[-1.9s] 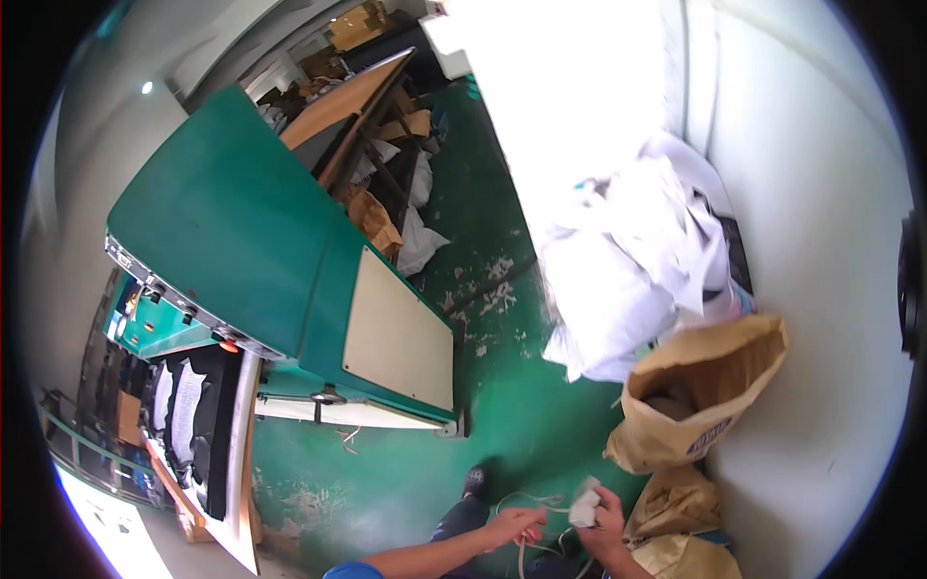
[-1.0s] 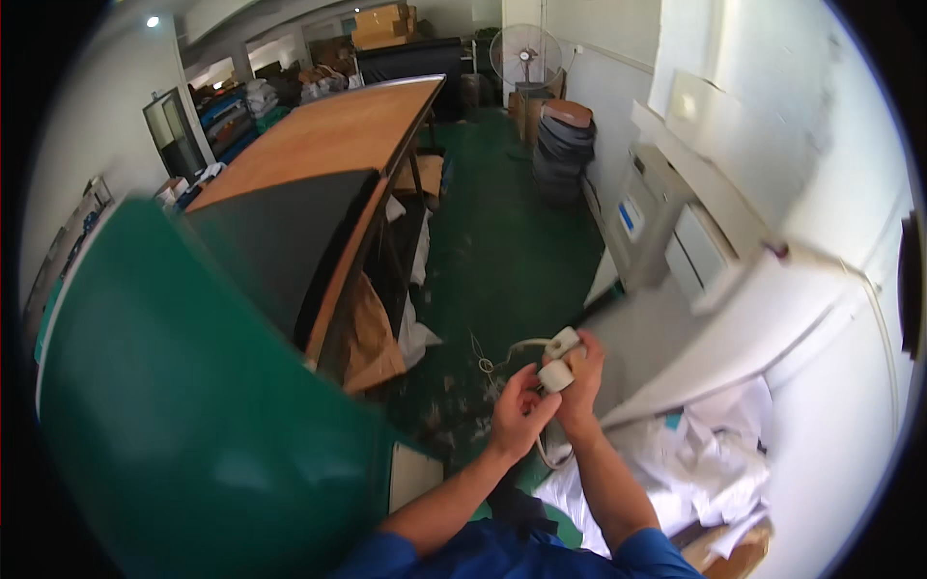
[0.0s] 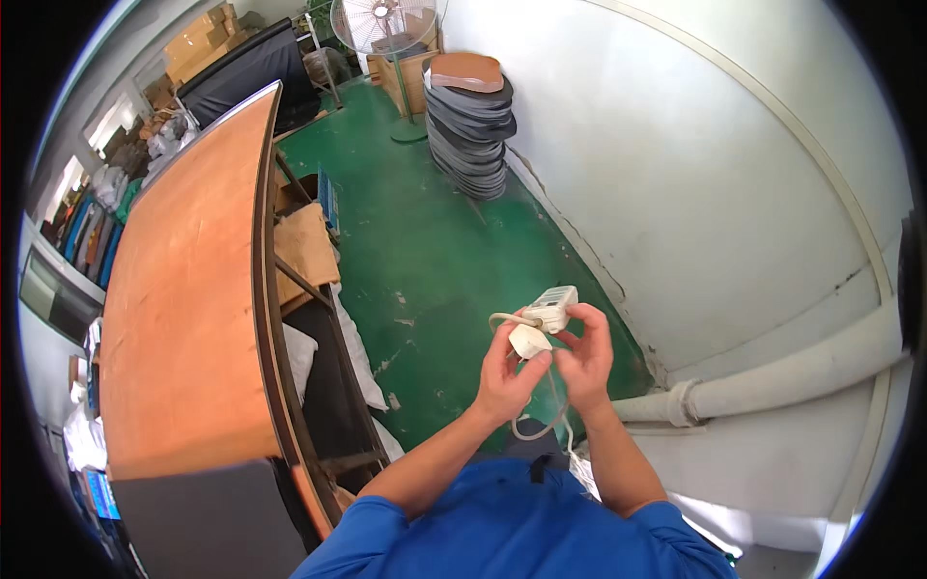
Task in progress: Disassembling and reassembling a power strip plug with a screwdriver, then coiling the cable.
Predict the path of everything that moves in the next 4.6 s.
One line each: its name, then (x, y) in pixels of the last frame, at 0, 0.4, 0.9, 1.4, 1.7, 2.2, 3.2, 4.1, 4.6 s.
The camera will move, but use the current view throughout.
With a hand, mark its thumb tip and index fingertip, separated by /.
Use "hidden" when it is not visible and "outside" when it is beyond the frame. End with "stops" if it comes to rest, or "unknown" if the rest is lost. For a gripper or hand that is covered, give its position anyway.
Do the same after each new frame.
white power strip with cable and plug: (552, 307) (481, 168) (462, 65) (457, 43) (435, 41) (446, 36) (454, 41) (476, 31) (486, 29)
left hand: (547, 360)/(535, 322) (503, 221)/(492, 191) (393, 97)/(404, 93) (399, 50)/(410, 50) (427, 35)/(437, 37) (447, 33)/(451, 36) (454, 40)/(458, 39) outside outside
right hand: (560, 347)/(574, 315) (506, 179)/(512, 173) (471, 79)/(481, 73) (462, 51)/(463, 45) (441, 41)/(436, 42) (447, 34)/(451, 34) (450, 41)/(454, 40) (478, 49)/(488, 50) (494, 55)/(504, 57)

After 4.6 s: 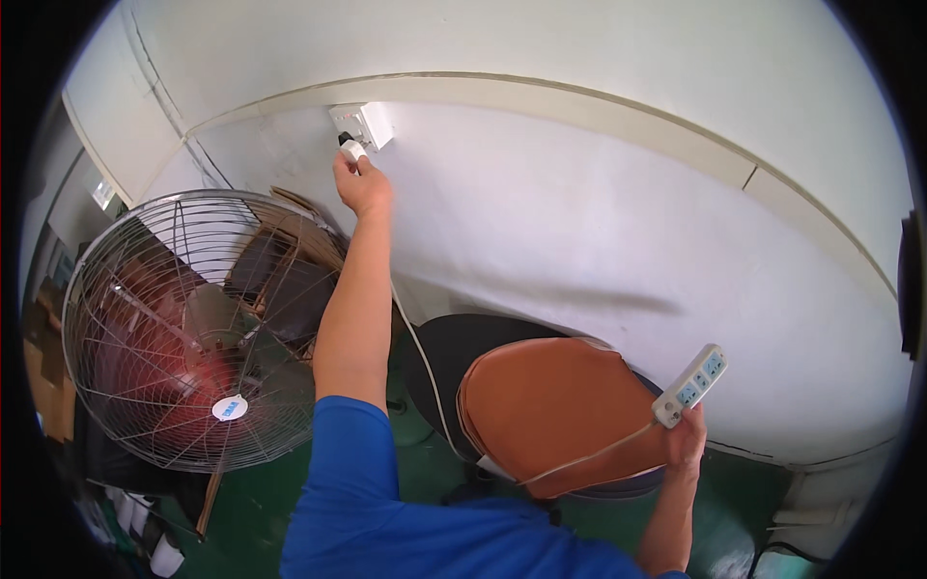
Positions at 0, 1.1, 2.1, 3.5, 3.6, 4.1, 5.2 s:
white power strip with cable and plug: (690, 385) (676, 382) (677, 383) (670, 401) stops
left hand: (362, 157)/(343, 151) (348, 145)/(335, 144) (350, 140)/(340, 139) (367, 144)/(360, 142) (367, 144)/(360, 142) (365, 141)/(357, 144) (405, 157)/(393, 153)
right hand: (688, 411)/(688, 387) (671, 405)/(668, 384) (671, 406)/(669, 384) (663, 424)/(663, 402) stops

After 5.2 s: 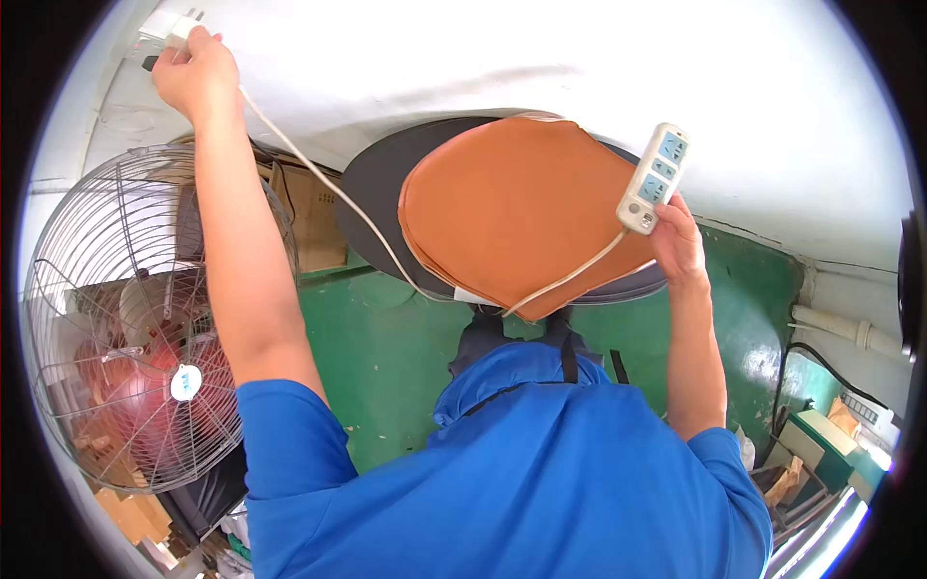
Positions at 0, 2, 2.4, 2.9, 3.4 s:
white power strip with cable and plug: (653, 178) hidden (874, 381) (854, 446) (862, 454)
right hand: (660, 207)/(651, 178) (789, 426)/(786, 418) (825, 465)/(831, 449) (839, 476)/(844, 467) (849, 471)/(851, 466)

